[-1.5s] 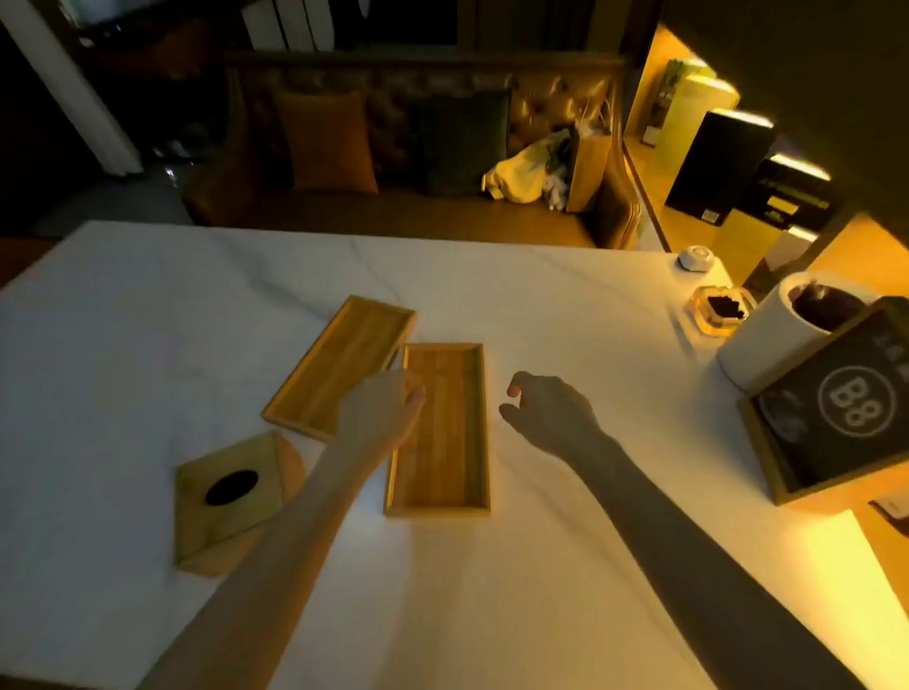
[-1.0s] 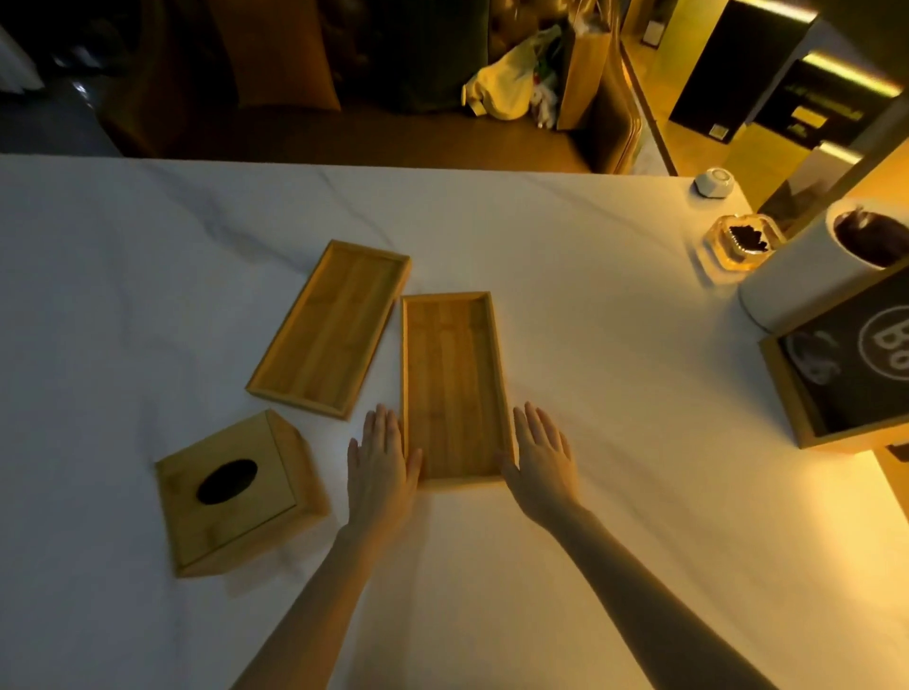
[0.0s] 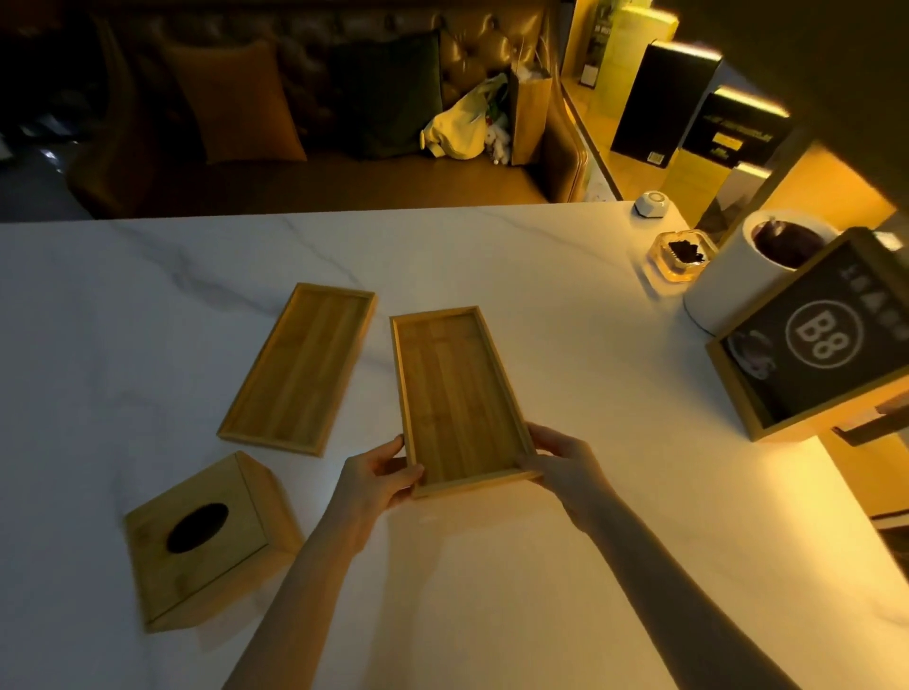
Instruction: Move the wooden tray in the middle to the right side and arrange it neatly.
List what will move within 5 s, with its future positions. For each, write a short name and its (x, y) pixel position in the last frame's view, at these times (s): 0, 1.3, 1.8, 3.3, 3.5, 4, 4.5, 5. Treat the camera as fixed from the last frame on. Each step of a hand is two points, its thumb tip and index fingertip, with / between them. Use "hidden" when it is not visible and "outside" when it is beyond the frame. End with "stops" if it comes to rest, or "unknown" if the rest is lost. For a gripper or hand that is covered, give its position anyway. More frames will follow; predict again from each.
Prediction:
rectangular wooden tray: (456, 398) (665, 354) (660, 356) (666, 358) (668, 360) stops
left hand: (419, 470)/(412, 438) (634, 405)/(614, 378) (630, 402)/(618, 378) (645, 428)/(632, 392) (651, 430)/(639, 394) (663, 438)/(646, 403) (668, 433)/(651, 399) (668, 436)/(652, 398)
right hand: (511, 456)/(515, 424) (719, 421)/(721, 398) (710, 420)/(715, 399) (713, 459)/(707, 435) (723, 459)/(716, 441) (745, 462)/(731, 432) (737, 457)/(733, 428) (728, 462)/(730, 428)

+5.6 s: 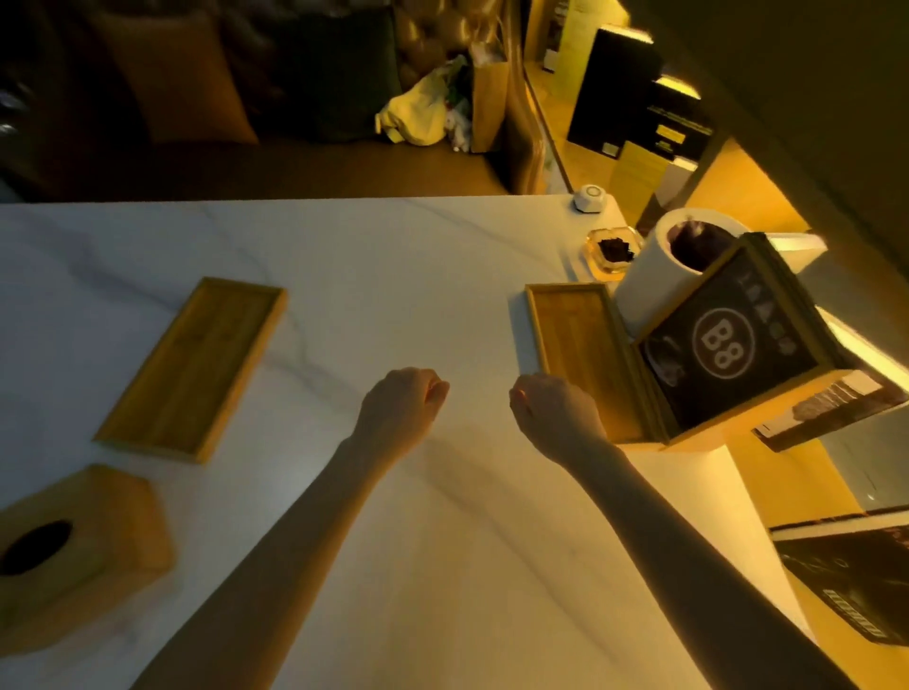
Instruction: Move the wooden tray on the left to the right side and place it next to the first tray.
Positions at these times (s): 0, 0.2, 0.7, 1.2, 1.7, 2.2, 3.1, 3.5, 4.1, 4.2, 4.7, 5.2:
rectangular wooden tray: (197, 367) (197, 367) (197, 367) (212, 368) (206, 360) (272, 337) (471, 363) (482, 363) (484, 367) stops
left hand: (444, 379)/(430, 403) (327, 358)/(327, 368) (111, 391)/(109, 357) (124, 421)/(124, 423) (99, 422)/(117, 392) (167, 407)/(177, 376) (421, 423)/(420, 398) (439, 422)/(438, 396) (442, 429)/(432, 402) (443, 430)/(435, 402) (443, 445)/(431, 413) (465, 475)/(441, 430)
right hand: (509, 383)/(517, 391) (410, 365)/(418, 373) (212, 413)/(233, 378) (178, 438)/(209, 409) (195, 427)/(216, 411) (285, 410)/(307, 387) (519, 433)/(520, 413) (534, 426)/(533, 411) (539, 428)/(533, 418) (538, 428)/(535, 418) (534, 464)/(533, 439) (533, 482)/(537, 434)

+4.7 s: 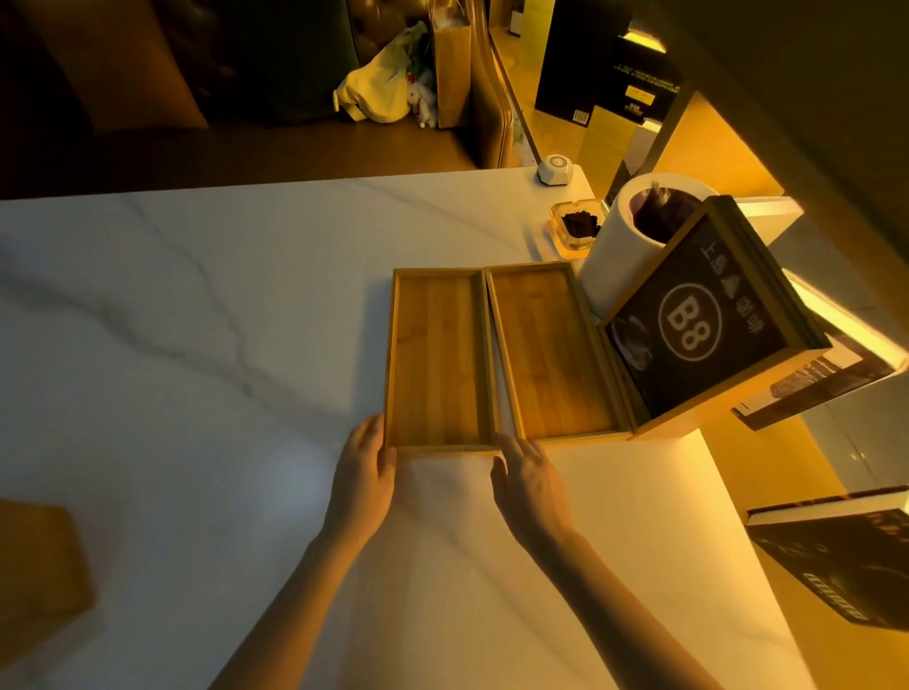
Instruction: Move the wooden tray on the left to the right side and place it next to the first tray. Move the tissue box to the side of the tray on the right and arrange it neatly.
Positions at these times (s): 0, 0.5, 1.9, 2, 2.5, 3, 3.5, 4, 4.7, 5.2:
wooden tissue box: (28, 575) (28, 575) (28, 575) (28, 575) (28, 575) (28, 575) (10, 577) (36, 553) (344, 461) (565, 499)
left hand: (391, 449)/(379, 415) (415, 481)/(390, 434) (430, 489)/(406, 437) (430, 493)/(406, 437) (286, 463)/(286, 497) outside outside outside (238, 465)/(250, 431) (511, 487)/(492, 450)
right hand: (491, 465)/(491, 437) (490, 484)/(493, 432) (504, 491)/(503, 440) (503, 488)/(504, 436) (373, 424)/(391, 435) (25, 539)/(50, 498) outside/(20, 606) (5, 594)/(56, 599) (372, 494)/(384, 501) (628, 554)/(621, 571)

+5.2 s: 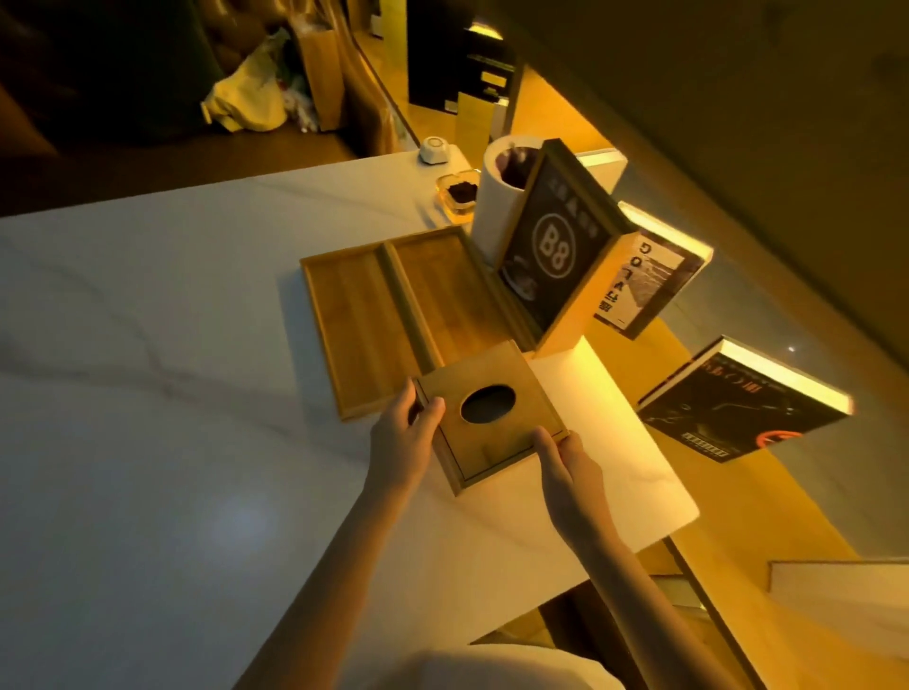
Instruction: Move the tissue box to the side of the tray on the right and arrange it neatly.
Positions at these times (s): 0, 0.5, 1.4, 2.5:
wooden tissue box: (489, 411) (533, 434) (537, 426) (580, 380)
left hand: (436, 396)/(417, 378) (495, 424)/(463, 394) (527, 437)/(485, 385) (568, 391)/(537, 339)
right hand: (536, 423)/(535, 441) (587, 443)/(583, 451) (593, 441)/(589, 427) (633, 392)/(626, 388)

